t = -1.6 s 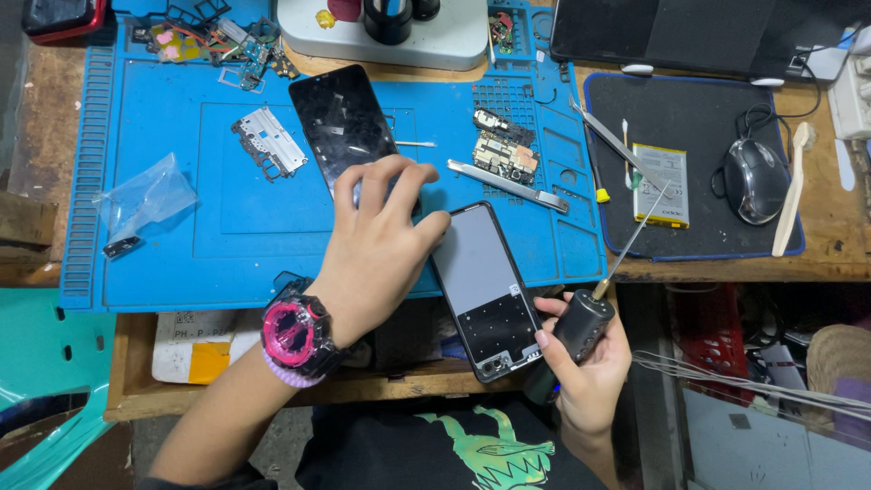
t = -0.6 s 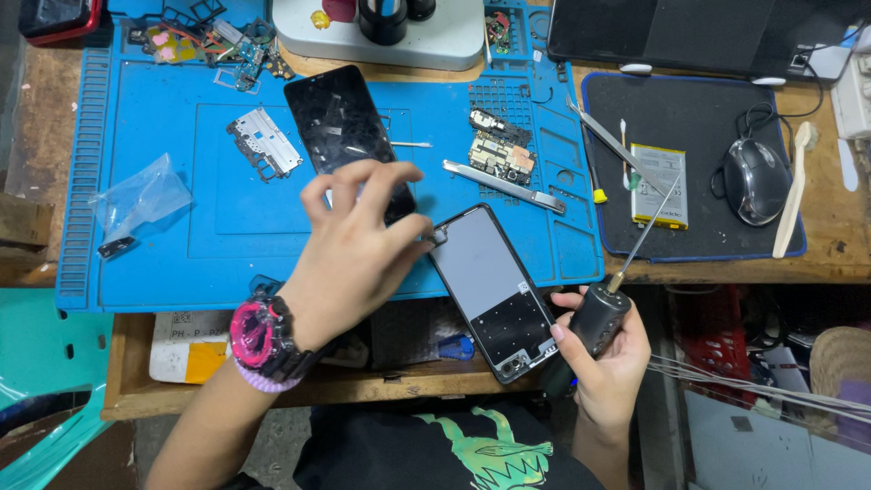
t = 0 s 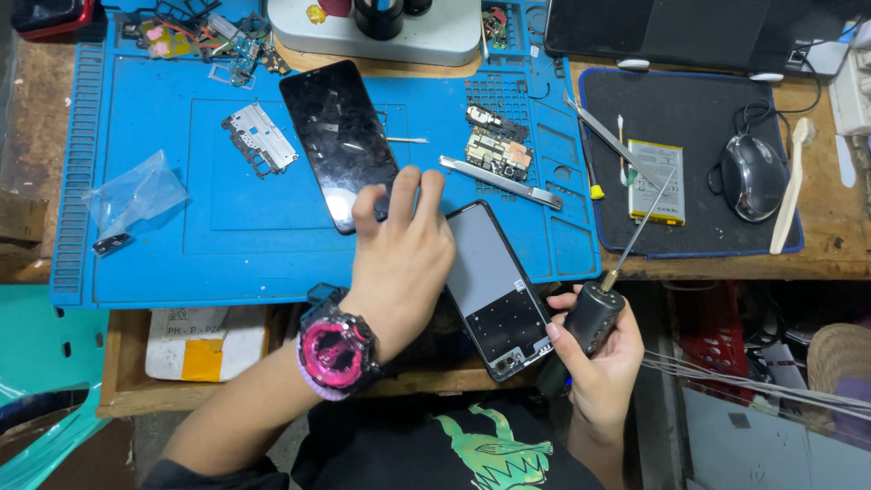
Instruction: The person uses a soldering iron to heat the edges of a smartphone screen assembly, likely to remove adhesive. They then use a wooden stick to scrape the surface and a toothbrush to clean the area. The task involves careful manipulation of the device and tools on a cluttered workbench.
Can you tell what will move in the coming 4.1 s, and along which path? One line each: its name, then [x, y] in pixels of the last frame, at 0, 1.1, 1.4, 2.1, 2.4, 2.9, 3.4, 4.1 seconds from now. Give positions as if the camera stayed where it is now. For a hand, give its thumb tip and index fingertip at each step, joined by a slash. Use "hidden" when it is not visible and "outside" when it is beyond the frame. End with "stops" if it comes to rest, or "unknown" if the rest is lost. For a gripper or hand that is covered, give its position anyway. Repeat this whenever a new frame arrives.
black soldering-iron-like tool with long metal tip: [592, 314] [608, 320] [596, 338] [576, 314] [570, 310] [567, 311] [563, 312] [558, 312]
left hand: [420, 236]/[420, 224] [466, 337]/[491, 322] [473, 343]/[490, 332] [482, 345]/[497, 334] [484, 343]/[496, 330] stops
right hand: [551, 326]/[581, 291] [606, 324]/[606, 295] [602, 354]/[606, 299] [571, 343]/[572, 279] [569, 343]/[567, 275] [567, 346]/[564, 280] [563, 346]/[560, 279] [555, 349]/[555, 280]

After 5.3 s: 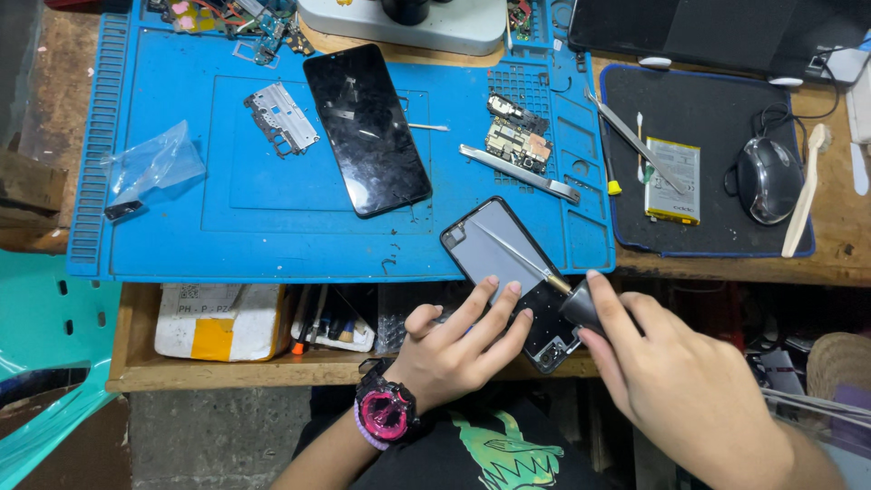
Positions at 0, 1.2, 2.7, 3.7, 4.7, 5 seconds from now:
phone frame with grey and black panel: [512, 284] [507, 281] [481, 313] [476, 319] [462, 332] [458, 332]
black soldering-iron-like tool with long metal tip: [589, 306] [573, 314] [651, 112] [750, 65] [769, 48] [769, 48]
cream toothbrush: [808, 191] [808, 191] hidden hidden [567, 260] [521, 209]
left hand: [509, 326]/[521, 315] [511, 326]/[520, 313] [480, 348]/[492, 335] [478, 357]/[486, 344] [473, 429]/[463, 363] [471, 433]/[459, 362]
right hand: [585, 343]/[592, 278] [569, 352]/[575, 280] [631, 126]/[664, 70] [728, 93]/[817, 34] [585, 229]/[604, 243] [526, 180]/[553, 204]

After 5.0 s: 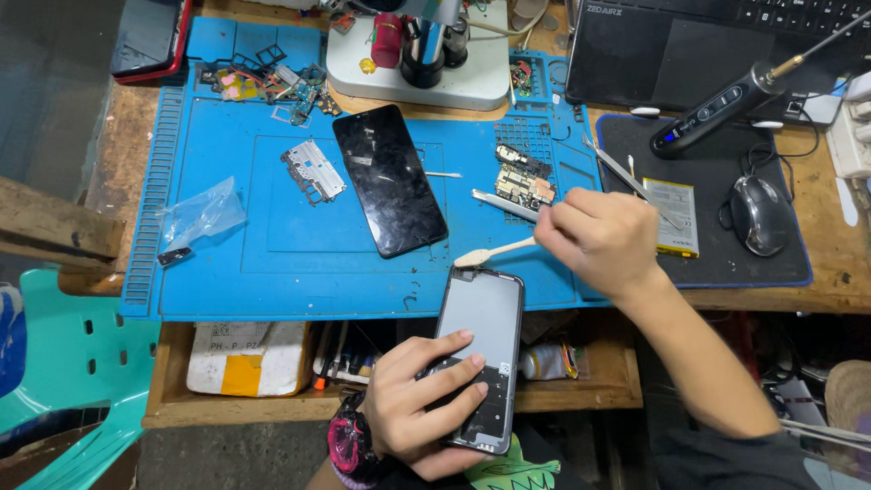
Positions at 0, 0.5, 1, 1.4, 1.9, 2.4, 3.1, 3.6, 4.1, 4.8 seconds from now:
phone frame with grey and black panel: [476, 357] [482, 356] [501, 353] [507, 349] [512, 347] [513, 348] stops
cream toothbrush: [531, 242] [531, 254] [564, 265] [577, 257] [533, 264] [540, 268] [536, 265] [533, 262] [609, 242] [578, 240]
left hand: [490, 454]/[478, 384] [498, 451]/[488, 380] [528, 443]/[507, 380] [537, 438]/[516, 375] [549, 430]/[524, 370] [555, 431]/[527, 370] stops
right hand: [534, 217]/[560, 238] [551, 224]/[572, 246] [592, 235]/[605, 261] [608, 229]/[621, 256] [557, 239]/[571, 265] [561, 243]/[573, 267] [556, 237]/[570, 260] [555, 232]/[569, 253] [650, 222]/[662, 253] [611, 206]/[630, 235]

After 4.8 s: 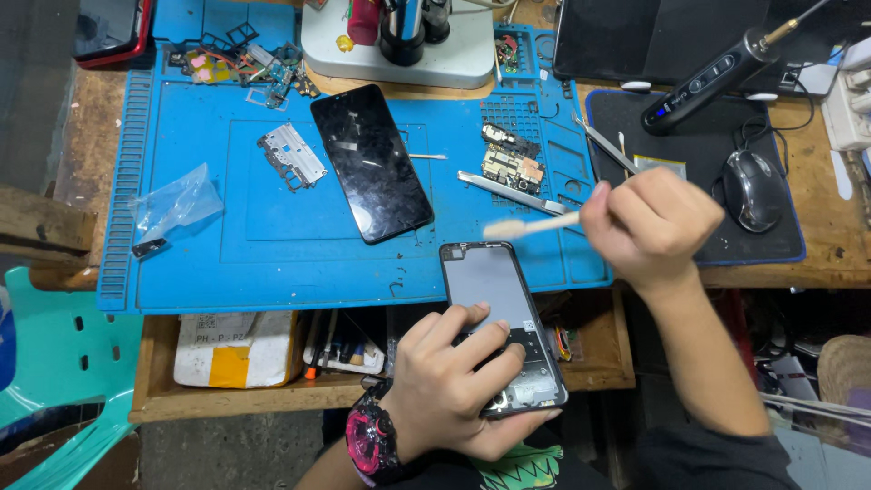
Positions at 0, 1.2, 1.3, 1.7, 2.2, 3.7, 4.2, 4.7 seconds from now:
cream toothbrush: [562, 220] [593, 245] [599, 246] [572, 255] [560, 250] [530, 257] [520, 257] [499, 293]
left hand: [546, 412]/[513, 357] [545, 412]/[521, 352] [544, 413]/[519, 351] [547, 413]/[525, 352] [547, 412]/[524, 351] [536, 421]/[512, 357] [533, 420]/[509, 359] [529, 421]/[509, 361]
right hand: [595, 185]/[615, 214] [619, 210]/[641, 236] [629, 207]/[651, 240] [595, 225]/[612, 249] [585, 221]/[605, 251] [548, 276]/[531, 252] [534, 270]/[522, 251] [513, 307]/[504, 287]

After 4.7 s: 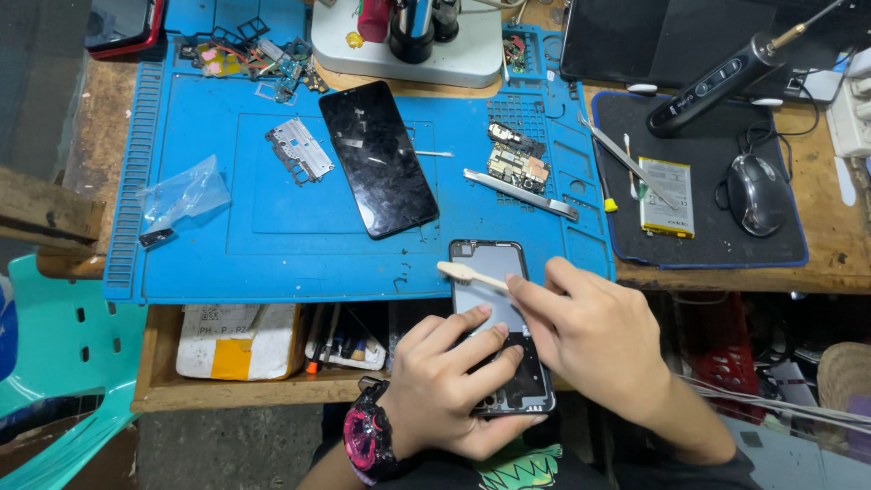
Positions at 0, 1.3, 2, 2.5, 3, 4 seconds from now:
cream toothbrush: [506, 287] [532, 262] [516, 287] [537, 258] [637, 210] [721, 199]
right hand: [520, 302]/[511, 282] [539, 272]/[535, 257] [524, 306]/[517, 285] [540, 267]/[537, 255] [645, 224]/[650, 209] [717, 66]/[736, 59]

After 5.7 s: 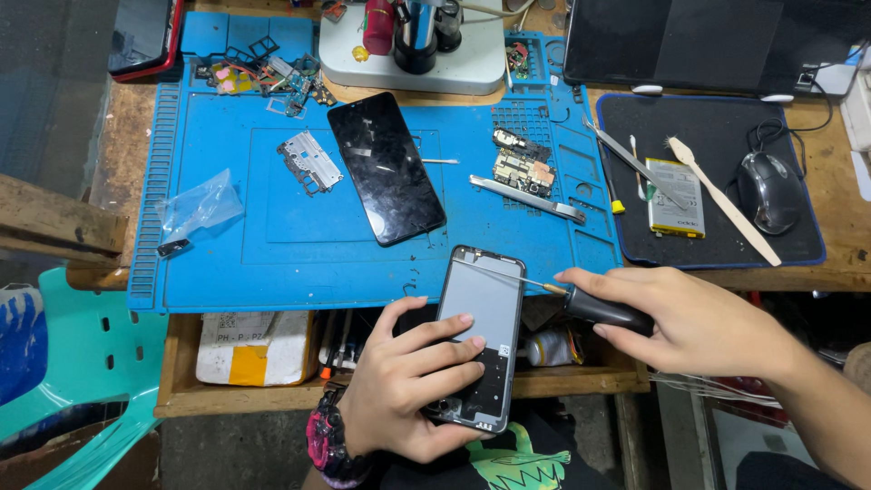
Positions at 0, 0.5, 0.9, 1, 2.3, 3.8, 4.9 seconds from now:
phone frame with grey and black panel: [478, 338] [475, 337] [477, 337] [477, 337] [479, 336] [480, 333] [495, 326]
left hand: [482, 431]/[474, 373] [478, 429]/[474, 370] [478, 427]/[474, 370] [477, 426]/[474, 370] [482, 421]/[480, 366] [486, 422]/[480, 369] [517, 410]/[503, 361]
right hand: [599, 331]/[554, 272] [599, 334]/[554, 276] [602, 330]/[559, 269] [602, 329]/[559, 268] [584, 332]/[560, 272] stops

